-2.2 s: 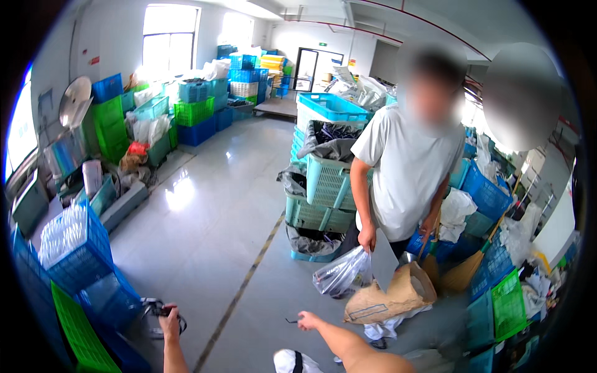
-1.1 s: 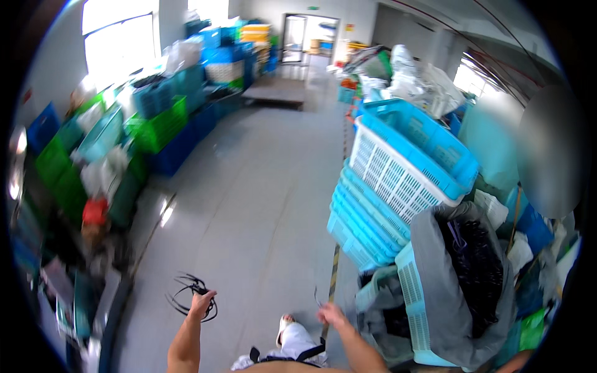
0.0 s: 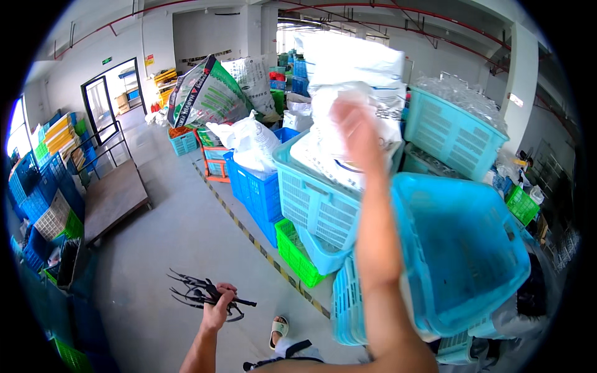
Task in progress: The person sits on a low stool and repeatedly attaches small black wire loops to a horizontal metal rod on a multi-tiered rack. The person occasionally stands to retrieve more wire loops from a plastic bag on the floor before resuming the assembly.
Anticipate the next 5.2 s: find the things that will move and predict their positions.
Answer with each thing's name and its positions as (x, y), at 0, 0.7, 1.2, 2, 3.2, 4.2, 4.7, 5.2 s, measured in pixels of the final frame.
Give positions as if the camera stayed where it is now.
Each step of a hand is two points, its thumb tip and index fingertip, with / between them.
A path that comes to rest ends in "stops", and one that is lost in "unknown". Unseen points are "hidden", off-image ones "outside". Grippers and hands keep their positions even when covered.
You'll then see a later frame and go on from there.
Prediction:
bunch of black loops: (205, 294) (253, 127) (268, 120) (261, 120) (254, 147) (242, 200) (206, 130) (214, 149)
short curved black strip: (244, 302) (268, 148) hidden hidden hidden hidden hidden hidden
white sack of tan strips: (347, 126) (349, 115) (347, 115) (336, 119) (396, 141) (412, 138) stops
white sack of gray strips: (250, 142) (250, 142) (250, 142) (250, 142) (250, 142) (250, 142) (250, 142) (259, 156)
left hand: (228, 295)/(230, 300) (267, 147)/(278, 138) (279, 134)/(279, 132) (273, 134)/(277, 128) (252, 153)/(262, 139) (231, 207)/(240, 211) (215, 140)/(219, 133) (215, 156)/(219, 153)
right hand: (328, 125)/(329, 117) (314, 161)/(309, 149) (332, 114)/(335, 113) (349, 88)/(355, 89) (348, 98)/(360, 91) (295, 178)/(306, 173) (248, 132)/(248, 125) (258, 139)/(261, 138)

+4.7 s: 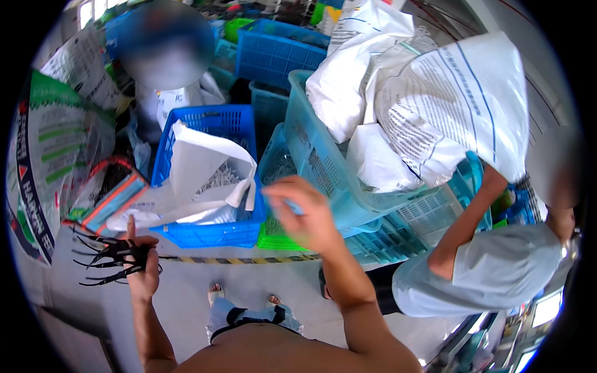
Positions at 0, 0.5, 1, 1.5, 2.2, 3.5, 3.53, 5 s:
bunch of black loops: (117, 256) (151, 258) (137, 269) (179, 309) (353, 335) (454, 322) (456, 321) (486, 215)
short curved black strip: hidden hidden hidden hidden (354, 361) (444, 342) (446, 340) (486, 229)
white sack of gray strips: (201, 182) (214, 195) (212, 190) (201, 155) (201, 155) (201, 155) (201, 155) hidden
left hand: (152, 254)/(144, 232) (180, 273)/(180, 262) (174, 283)/(172, 266) (217, 327)/(215, 319) (364, 356)/(366, 355) (456, 336)/(457, 329) (458, 333)/(459, 326) (488, 219)/(488, 219)
right hand: (274, 201)/(269, 188) (193, 170)/(195, 164) (169, 141)/(177, 112) (233, 337)/(235, 316) (369, 370)/(359, 372) (452, 352)/(449, 353) (454, 349)/(451, 350) (491, 231)/(489, 230)

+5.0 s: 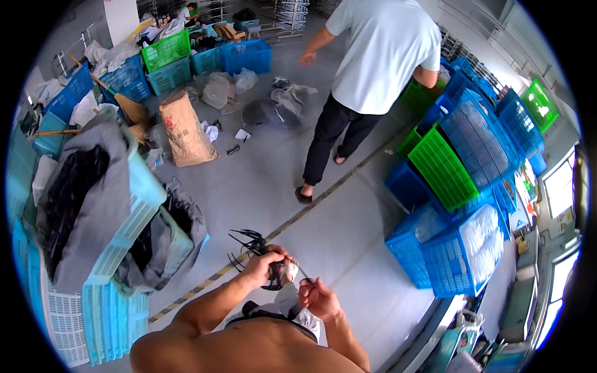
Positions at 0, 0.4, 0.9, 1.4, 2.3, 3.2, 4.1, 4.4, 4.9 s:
bunch of black loops: (257, 254) (231, 155) (234, 99) (248, 99) (313, 55) (313, 28) (273, 12) (266, 9) (256, 12)
short curved black strip: (302, 272) (272, 173) (278, 110) (251, 104) (251, 104) hidden hidden hidden hidden
black loop: hidden hidden hidden hidden hidden (318, 28) (278, 12) (272, 9) (261, 11)
left hand: (279, 258)/(283, 254) (259, 157)/(261, 152) (253, 98)/(250, 98) (252, 104)/(254, 106) (321, 54)/(324, 56) (311, 26)/(311, 28) (270, 11)/(271, 12) (264, 8)/(265, 9) (257, 11)/(257, 11)
right hand: (316, 282)/(302, 287) (289, 160)/(287, 167) (287, 105)/(287, 108) (276, 117)/(277, 120) (320, 61)/(322, 61) (320, 26)/(320, 29) (280, 12)/(279, 13) (275, 7)/(273, 8) (266, 9)/(265, 10)

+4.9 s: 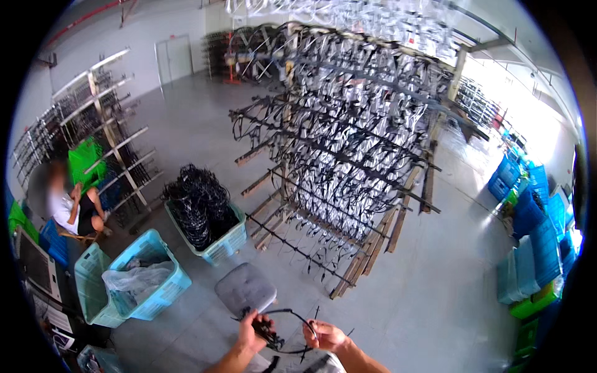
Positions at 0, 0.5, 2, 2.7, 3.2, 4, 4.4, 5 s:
bunch of black loops: (261, 330) (233, 292) (247, 249) (269, 271) (261, 270) (239, 224) stops
black loop: (289, 331) (262, 294) (277, 282) (279, 254) (288, 250) (301, 250) (302, 252) (308, 256)
left hand: (256, 310)/(258, 319) (234, 274)/(233, 281) (253, 255)/(256, 259) (262, 285)/(262, 283) (250, 284)/(250, 282) (254, 234)/(254, 227) (250, 233)/(249, 233) (250, 234)/(249, 233)
right hand: (317, 325)/(311, 330) (289, 286)/(279, 289) (264, 285)/(268, 285) (272, 266)/(273, 263) (283, 256)/(284, 256) (307, 243)/(304, 244) (304, 247)/(303, 246) (309, 252)/(308, 252)

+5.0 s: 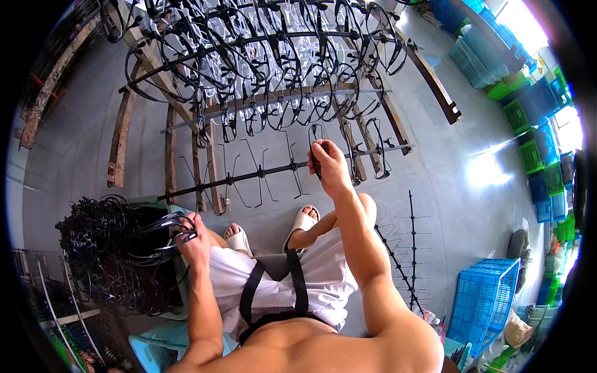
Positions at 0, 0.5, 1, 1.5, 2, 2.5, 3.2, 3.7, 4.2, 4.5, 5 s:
bunch of black loops: (168, 236) (162, 237) (161, 235) (161, 255) (198, 266) (208, 250) (170, 243) (174, 243) (171, 237) stops
black loop: (315, 152) (317, 155) (323, 162) (320, 155) stops
black loop: hidden hidden hidden hidden (225, 253) (255, 245) (274, 164) (287, 158) (288, 163) stops
left hand: (197, 217)/(194, 215) (190, 211)/(189, 214) (191, 207)/(190, 209) (188, 229)/(187, 226) (233, 263)/(227, 246) (242, 238)/(239, 227) (196, 213)/(193, 211) (199, 212)/(198, 211) (194, 205)/(193, 206) (195, 205)/(192, 207) (198, 208)/(196, 210)
right hand: (316, 144)/(313, 146) (316, 152)/(316, 147) (326, 160)/(325, 161) (325, 155)/(335, 138) (240, 258)/(236, 245) (267, 245)/(250, 246) (288, 142)/(282, 139) (288, 149)/(288, 147) (287, 161)/(288, 160) (290, 163)/(292, 164) (286, 155)/(287, 155)

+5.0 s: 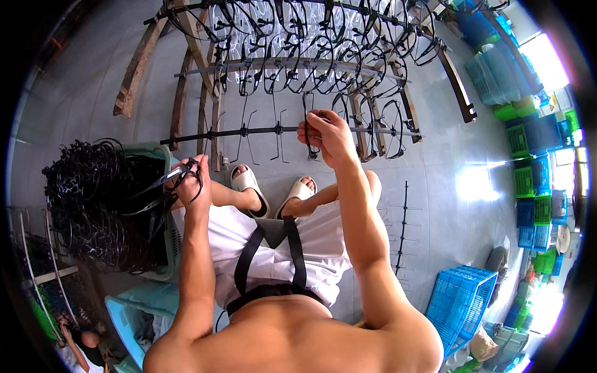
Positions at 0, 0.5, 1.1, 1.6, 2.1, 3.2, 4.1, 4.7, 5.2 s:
bunch of black loops: (168, 188) (161, 200) (201, 209) (198, 215) (158, 191) (178, 198) (159, 187) (159, 180) (159, 182)
black loop: hidden hidden (227, 189) (225, 202) (255, 120) (234, 189) (271, 122) stops
left hand: (205, 157)/(202, 159) (192, 173)/(192, 167) (197, 202)/(204, 180) (187, 198)/(202, 171) (193, 169)/(181, 153) (232, 178)/(223, 160) (203, 165)/(197, 161) (203, 152)/(201, 150) (203, 153)/(199, 152)
right hand: (312, 115)/(310, 115) (313, 132)/(326, 111) (243, 192)/(238, 202) (259, 186)/(241, 194) (273, 91)/(266, 93) (255, 187)/(247, 188) (267, 104)/(267, 106) (269, 119)/(267, 120) (272, 120)/(271, 123)

